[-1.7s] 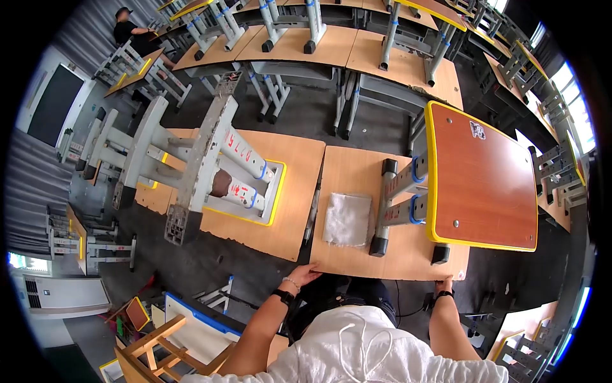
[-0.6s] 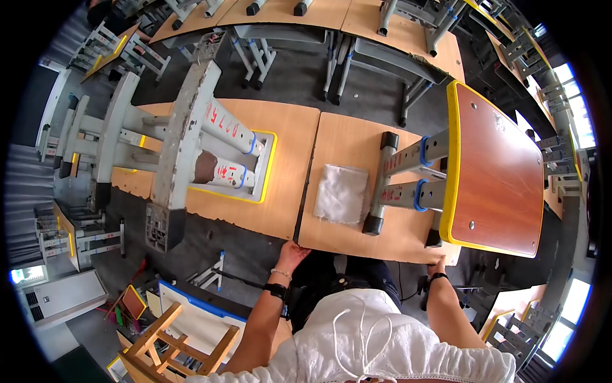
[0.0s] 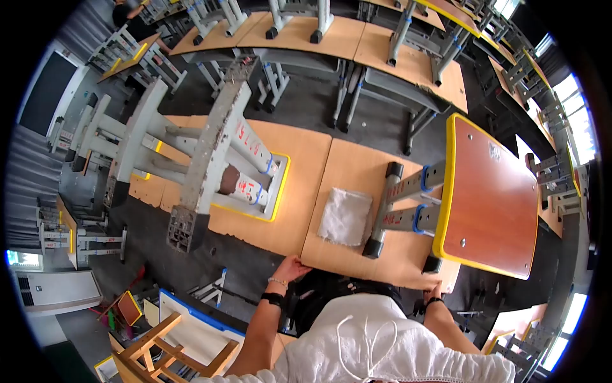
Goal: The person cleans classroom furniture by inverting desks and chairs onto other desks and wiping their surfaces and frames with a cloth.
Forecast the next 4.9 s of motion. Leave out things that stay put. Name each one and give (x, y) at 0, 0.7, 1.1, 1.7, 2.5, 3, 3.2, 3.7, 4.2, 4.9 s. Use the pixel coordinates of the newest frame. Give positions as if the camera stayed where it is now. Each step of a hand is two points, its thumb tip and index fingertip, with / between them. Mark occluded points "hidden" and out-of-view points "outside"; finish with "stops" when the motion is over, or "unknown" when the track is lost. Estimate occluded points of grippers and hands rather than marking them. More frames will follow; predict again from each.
white cleaning cloth: (345, 217) (345, 217) (345, 217) (347, 213) (330, 259) (397, 276) (411, 278) (451, 305) (471, 310) (479, 357)
wood-topped school desk: (379, 215) (380, 214) (383, 215) (398, 222) stops
left hand: (300, 258)/(305, 258) (303, 257)/(307, 260) (305, 261)/(305, 268) (357, 236)/(360, 213) (330, 273)/(338, 259) (397, 291)/(404, 281) (414, 289)/(418, 281) (457, 307)/(457, 303) (476, 315)/(477, 311) (485, 357)/(484, 357)
right hand: (442, 278)/(431, 278) (443, 277)/(431, 278) (442, 278)/(432, 276) (417, 293)/(405, 298) (415, 308)/(409, 311) (440, 316)/(434, 319) (443, 321)/(437, 324) (438, 328)/(433, 331) (456, 343)/(452, 343) (441, 370)/(436, 369)

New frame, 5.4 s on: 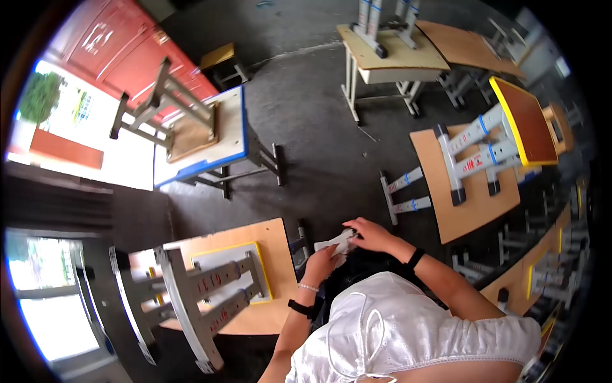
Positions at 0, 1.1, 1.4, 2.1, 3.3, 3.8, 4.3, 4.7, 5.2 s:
white cleaning cloth: (338, 244) (438, 185) hidden hidden (483, 227) (439, 206) (407, 51) (448, 58) (497, 96)
left hand: (338, 256)/(337, 246) (432, 179)/(441, 181) (424, 147)/(432, 151) (418, 130)/(427, 137) (462, 127)/(459, 127) (466, 146)/(469, 144) (444, 51)/(446, 57) (450, 29)/(456, 34) (502, 63)/(507, 67)
right hand: (352, 239)/(349, 225) (445, 191)/(449, 177) (437, 168)/(441, 156) (436, 187)/(443, 178) (474, 229)/(478, 224) (448, 199)/(451, 198) (415, 65)/(416, 66) (446, 67)/(449, 68) (493, 102)/(495, 105)

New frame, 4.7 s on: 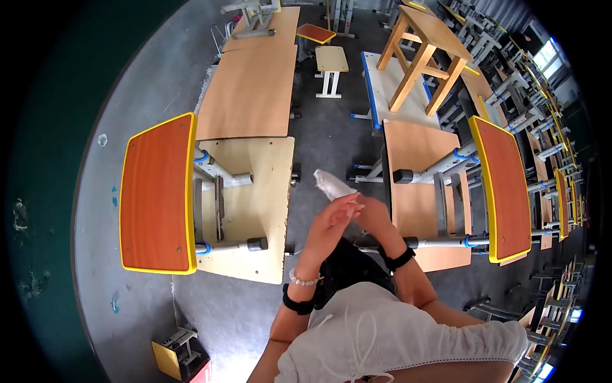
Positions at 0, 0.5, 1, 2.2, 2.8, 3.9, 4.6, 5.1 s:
white cleaning cloth: (333, 185) (385, 118) (411, 133) (401, 122) (417, 127) (390, 114) (370, 91) (376, 95)
left hand: (352, 210)/(358, 196) (402, 107)/(404, 100) (429, 24)/(431, 22) (425, 19)/(433, 19) (418, 10)/(419, 9) (395, 23)/(402, 17) (378, 52)/(384, 58) (375, 57)/(382, 64)
right hand: (355, 209)/(357, 202) (397, 138)/(399, 135) (418, 145)/(421, 141) (388, 124)/(400, 124) (405, 122)/(414, 122) (397, 114)/(399, 117) (380, 91)/(389, 97) (370, 93)/(384, 97)

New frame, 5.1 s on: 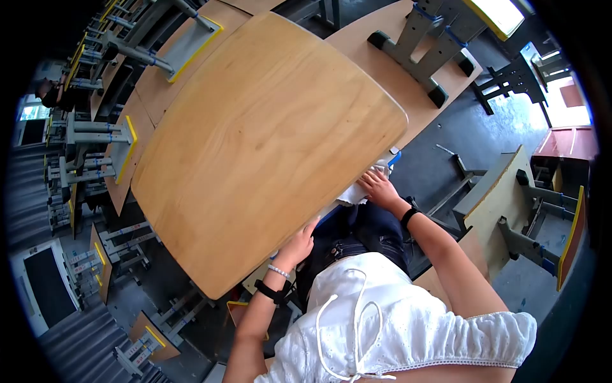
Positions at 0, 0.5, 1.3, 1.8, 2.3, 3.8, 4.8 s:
white cleaning cloth: (361, 189) (325, 234) (323, 220) (264, 243) (239, 200) (333, 246) (311, 313)
left hand: (311, 238)/(316, 218) (307, 246)/(307, 228) (297, 261)/(291, 250) (291, 254)/(268, 247) (257, 202)/(231, 199) (341, 256)/(335, 253) (317, 324)/(313, 322)
right hand: (364, 199)/(356, 178) (333, 226)/(312, 213) (336, 222)/(323, 225) (282, 245)/(266, 241) (314, 238)/(299, 234) (329, 229)/(316, 232) (308, 321)/(306, 318)

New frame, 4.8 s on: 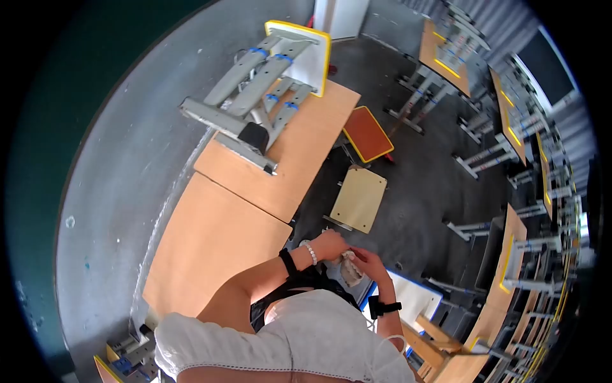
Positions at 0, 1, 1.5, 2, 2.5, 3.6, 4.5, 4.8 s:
white cleaning cloth: (350, 268) (270, 237) (249, 222) (200, 196) (156, 269) (258, 207) (211, 340) (199, 325)
left hand: (337, 253)/(340, 250) (282, 254)/(269, 236) (263, 235)/(246, 219) (206, 208)/(200, 197) (171, 274)/(155, 270) (269, 224)/(258, 209) (228, 350)/(210, 340) (215, 336)/(197, 326)
right hand: (350, 258)/(349, 250) (293, 246)/(271, 233) (269, 227)/(250, 216) (215, 207)/(202, 194) (170, 270)/(156, 266) (280, 221)/(260, 208) (229, 345)/(212, 339) (217, 326)/(203, 323)

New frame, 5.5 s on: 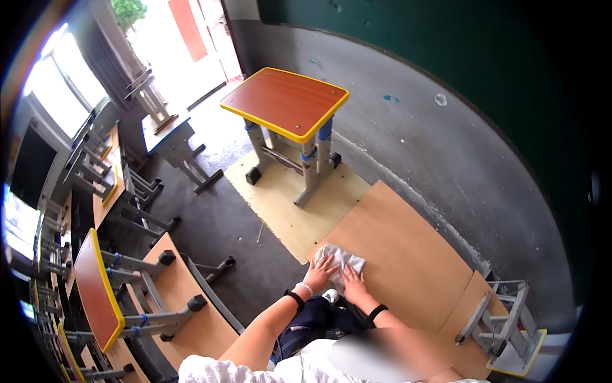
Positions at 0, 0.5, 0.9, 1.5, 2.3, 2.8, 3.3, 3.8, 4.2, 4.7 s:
white cleaning cloth: (339, 263) (330, 270) (324, 259) (346, 199) (337, 207) (290, 240) (279, 195) (270, 195) (240, 185) (250, 160)
left hand: (328, 278)/(340, 264) (321, 287)/(330, 272) (314, 277)/(321, 259) (338, 206)/(343, 195) (326, 220)/(329, 204) (282, 258)/(285, 237) (273, 207)/(274, 190) (263, 206)/(266, 190) (236, 194)/(236, 182) (251, 164)/(256, 153)
right hand: (346, 287)/(342, 270) (345, 298)/(334, 280) (337, 286)/(327, 265) (338, 218)/(344, 210) (336, 225)/(334, 213) (290, 264)/(288, 248) (271, 216)/(277, 200) (265, 215)/(270, 201) (234, 209)/(240, 193) (236, 177)/(236, 173)

